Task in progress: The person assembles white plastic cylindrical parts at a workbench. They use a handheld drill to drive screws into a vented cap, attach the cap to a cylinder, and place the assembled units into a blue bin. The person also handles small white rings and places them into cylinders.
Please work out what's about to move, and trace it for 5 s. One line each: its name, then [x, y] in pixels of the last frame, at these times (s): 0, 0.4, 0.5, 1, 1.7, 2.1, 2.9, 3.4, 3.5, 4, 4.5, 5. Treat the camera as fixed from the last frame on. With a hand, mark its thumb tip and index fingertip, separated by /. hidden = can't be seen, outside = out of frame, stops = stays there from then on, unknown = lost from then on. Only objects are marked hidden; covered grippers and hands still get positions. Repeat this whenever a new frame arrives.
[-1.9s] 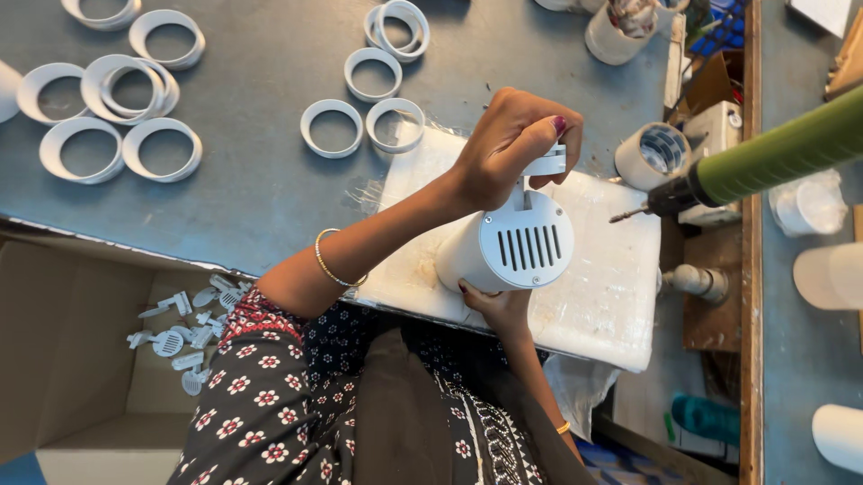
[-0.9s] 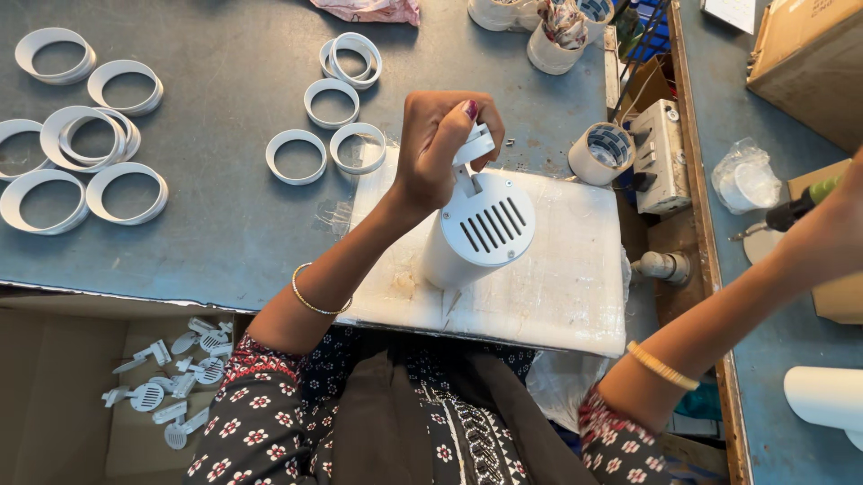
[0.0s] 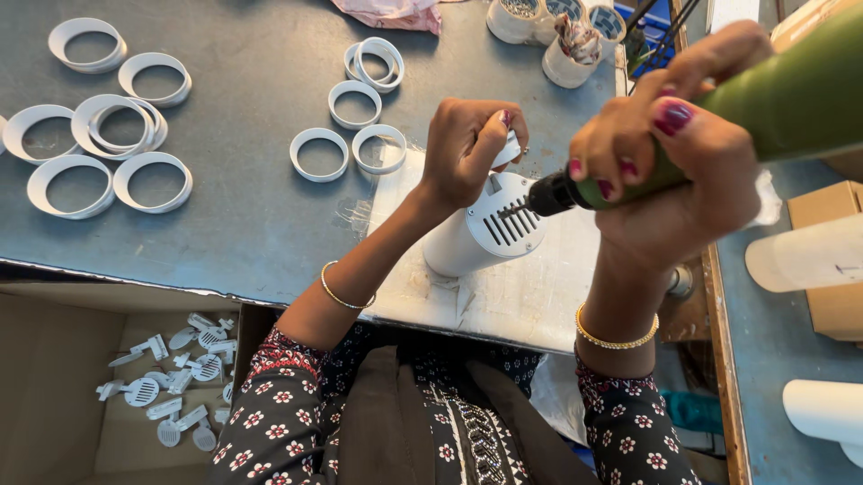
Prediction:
green electric screwdriver: [735, 121] [669, 71] [666, 70] [592, 62] [678, 56] [673, 54] [772, 79] [720, 133] stops
white cylinder housing: [462, 247] [460, 243] [459, 243] [467, 247] [477, 249] [476, 247] [485, 234] [480, 243] [480, 244] [479, 247] [480, 248] [482, 241]
left hand: [503, 119]/[513, 153] [502, 113]/[513, 144] [503, 113]/[510, 143] [483, 106]/[501, 138] [500, 116]/[514, 155] [494, 118]/[513, 154] [481, 109]/[495, 144] [495, 117]/[506, 153] [496, 113]/[507, 151] [495, 113]/[507, 152] [502, 123]/[512, 158] [486, 127]/[500, 157]
right hand: [684, 116]/[684, 95] [602, 85]/[609, 80] [600, 83]/[605, 79] [544, 68]/[557, 62] [654, 30]/[653, 32] [642, 35]/[643, 36] [688, 133]/[769, 104] [441, 267]/[477, 226] [440, 268]/[474, 230] [438, 270]/[471, 236] [438, 271]/[460, 244] [478, 273]/[511, 226]

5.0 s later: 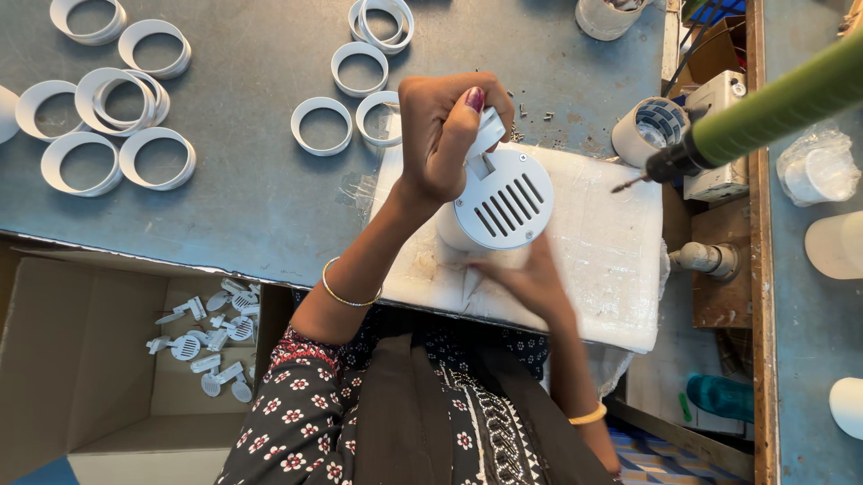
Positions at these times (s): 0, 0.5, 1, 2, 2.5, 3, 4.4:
green electric screwdriver: [762, 116] [781, 184] [685, 208] [727, 151] [786, 64] [786, 65] outside
white vented cap with bracket: [504, 199] [517, 196] [522, 203] [519, 192] [524, 194] [527, 192] [506, 172]
white cylinder housing: [473, 232] [473, 222] [474, 230] [476, 228] [477, 225] [480, 223] [476, 213]
left hand: [476, 100]/[497, 133] [499, 98]/[514, 129] [519, 99]/[528, 129] [497, 93]/[515, 124] [504, 96]/[522, 124] [509, 93]/[527, 124] [471, 54]/[492, 101]
right hand: [486, 255]/[523, 205] [856, 117]/[842, 146] [702, 109]/[716, 77] [745, 34]/[746, 33] outside [732, 28]/outside [448, 229]/[517, 170]

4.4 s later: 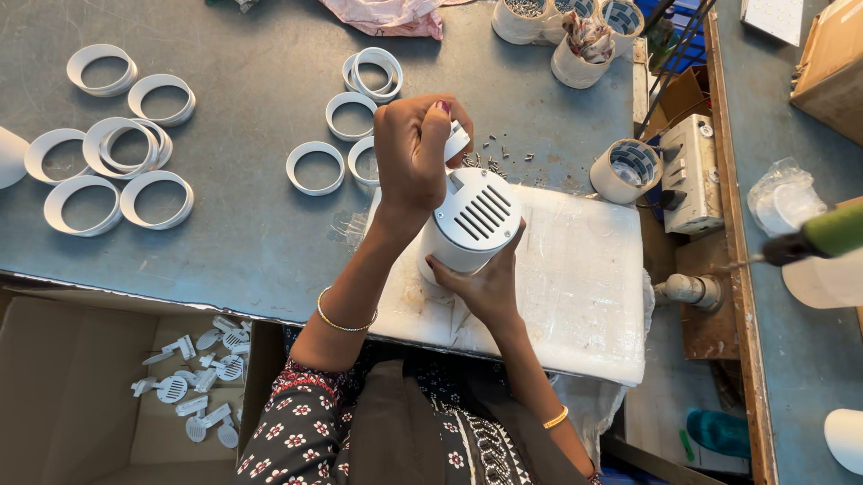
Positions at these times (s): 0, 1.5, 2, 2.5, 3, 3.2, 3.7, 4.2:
green electric screwdriver: [825, 234] [717, 127] [701, 139] [702, 136] [695, 128] [717, 128] [807, 130] outside
white vented cap with bracket: [479, 209] [476, 206] [475, 207] [476, 204] [476, 206] [474, 203] [460, 143] [475, 105]
white cylinder housing: [457, 247] [450, 245] [450, 247] [451, 245] [452, 242] [451, 242] [498, 238] [498, 238]
left hand: [442, 105]/[464, 145] [450, 106]/[469, 144] [450, 104]/[469, 142] [448, 102]/[468, 141] [441, 105]/[467, 138] [438, 100]/[464, 133] [407, 21]/[442, 68] [442, 9]/[462, 48]
right hand: [431, 263]/[495, 206] [714, 53]/[764, 50] [728, 70]/[719, 89] [730, 73]/[719, 91] [704, 64]/[687, 85] [759, 46]/[716, 88] outside/[842, 81] [766, 152]/[785, 123]

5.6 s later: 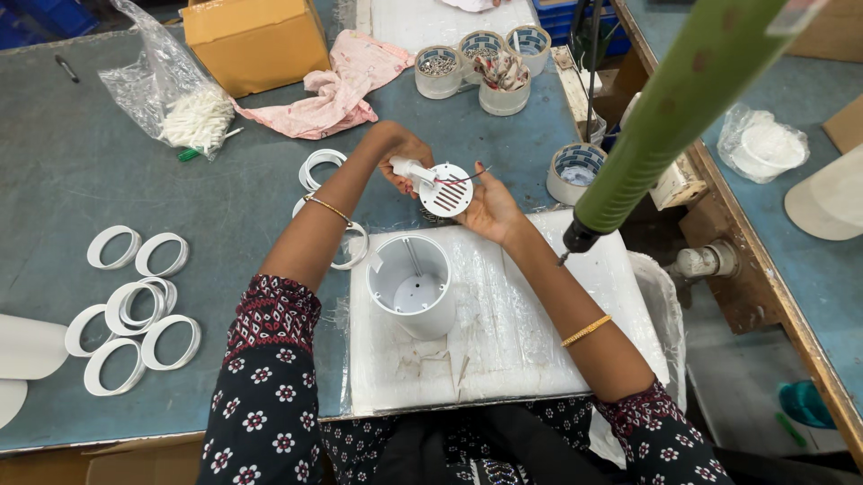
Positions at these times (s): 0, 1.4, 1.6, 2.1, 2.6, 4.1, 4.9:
white vented cap with bracket: [444, 189] outside outside outside outside hidden hidden
white cylinder housing: [414, 288] [414, 288] [414, 288] [414, 288] [414, 288] [441, 295] [439, 255]
left hand: [452, 156]/[433, 183] outside outside outside outside [522, 352]/[483, 242] [490, 297]/[444, 204]

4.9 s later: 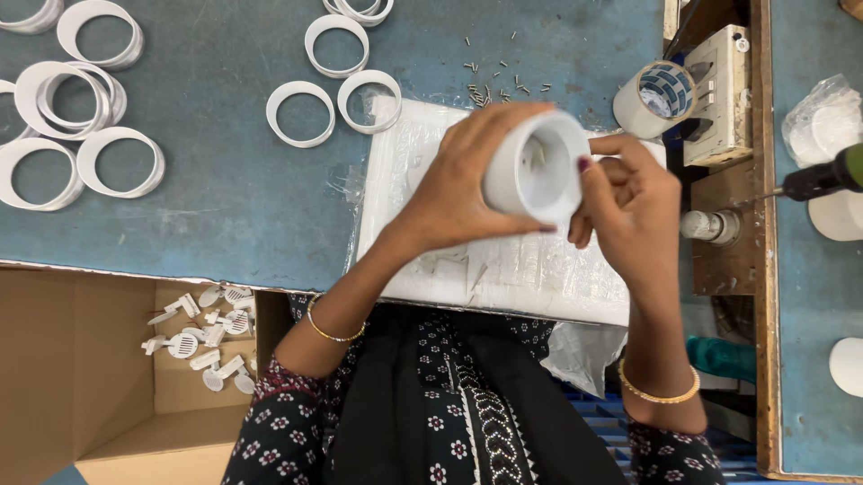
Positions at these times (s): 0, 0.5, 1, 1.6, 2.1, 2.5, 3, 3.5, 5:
white cylinder housing: [529, 168] [486, 127] [515, 165] [543, 168] [556, 170] [582, 161] [578, 174] [562, 165] [421, 156]
left hand: [552, 226]/[545, 105] [472, 103]/[463, 87] [480, 161]/[495, 104] [518, 146]/[505, 118] [544, 132]/[532, 121] [546, 166]/[549, 100] [548, 153]/[543, 133] [546, 123]/[514, 140] [417, 141]/[414, 128]
right hand: [583, 161]/[582, 152] [541, 118]/[546, 86] [553, 127]/[558, 173] [590, 149]/[573, 179] [602, 137]/[605, 149] [611, 115]/[618, 152] [600, 135]/[600, 144] [599, 156]/[605, 146] [439, 210]/[486, 137]

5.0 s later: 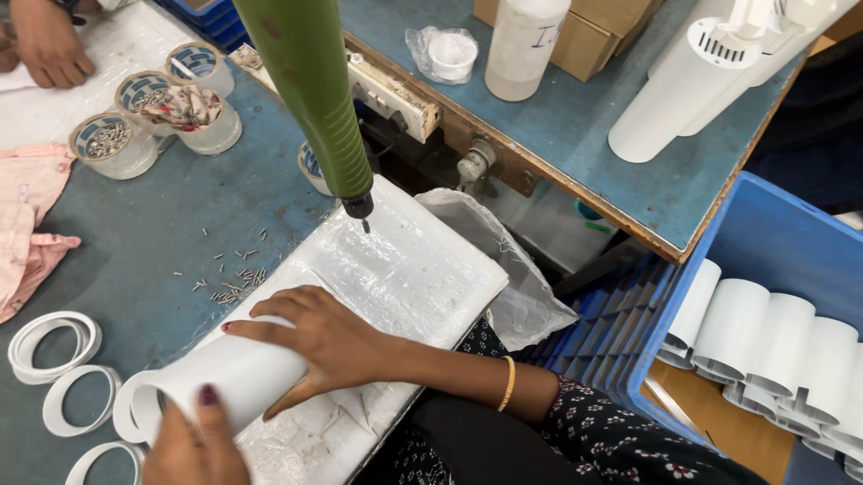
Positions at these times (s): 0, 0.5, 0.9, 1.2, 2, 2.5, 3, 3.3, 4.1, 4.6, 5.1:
white cylinder housing: [227, 381] [265, 378] [265, 386] [284, 389] [281, 395] [279, 394] [299, 391] [308, 371] [326, 356] [332, 363] [309, 389]
left hand: [194, 393]/[192, 378] [145, 445]/[167, 421] [136, 454]/[167, 416] [157, 448]/[196, 406] [165, 471]/[213, 432] [165, 446]/[195, 417] [172, 432]/[219, 404] [189, 441]/[240, 415] [209, 412]/[259, 407] [214, 417]/[263, 411] [202, 466]/[247, 465]
right hand: [273, 408]/[238, 327] [336, 305]/[326, 309] [355, 375]/[321, 292] [366, 376]/[329, 304] [354, 318]/[342, 314] [371, 376]/[318, 314] [389, 393]/[336, 349] [387, 291]/[354, 328] [397, 339]/[369, 288] [402, 338]/[374, 305] [384, 342]/[360, 305]

